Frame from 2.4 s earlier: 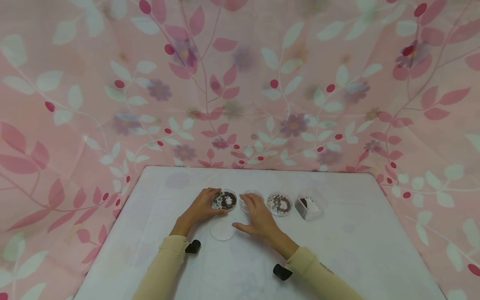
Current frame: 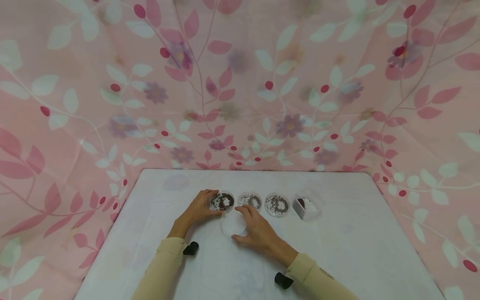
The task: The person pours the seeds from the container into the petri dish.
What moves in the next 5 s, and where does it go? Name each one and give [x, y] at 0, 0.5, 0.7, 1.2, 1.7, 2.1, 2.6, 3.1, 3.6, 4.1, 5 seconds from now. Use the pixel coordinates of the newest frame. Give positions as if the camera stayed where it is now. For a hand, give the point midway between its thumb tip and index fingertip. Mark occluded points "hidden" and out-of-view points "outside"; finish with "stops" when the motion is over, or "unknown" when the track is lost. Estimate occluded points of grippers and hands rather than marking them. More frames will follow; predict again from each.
clear round petri dish lid: [233, 224] [243, 200] [243, 198] [241, 198] [237, 199] [231, 199] [226, 202] [223, 203] [222, 204] stops
right hand: [232, 223] [240, 200] [240, 197] [237, 198] [234, 198] [230, 199] [225, 201] [222, 202] [219, 203] [216, 205] [212, 207]

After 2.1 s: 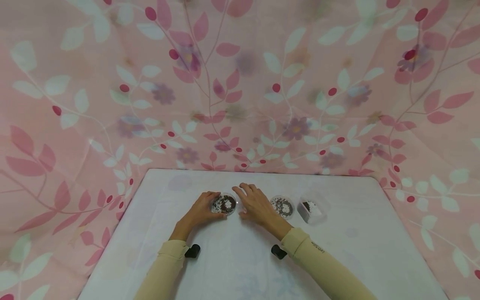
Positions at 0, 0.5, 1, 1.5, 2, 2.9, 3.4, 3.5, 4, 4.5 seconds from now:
clear round petri dish lid: [236, 201] [231, 203] [228, 204] [227, 205] stops
right hand: [235, 201] [230, 202] [227, 204] [224, 205] [221, 206] [217, 208] stops

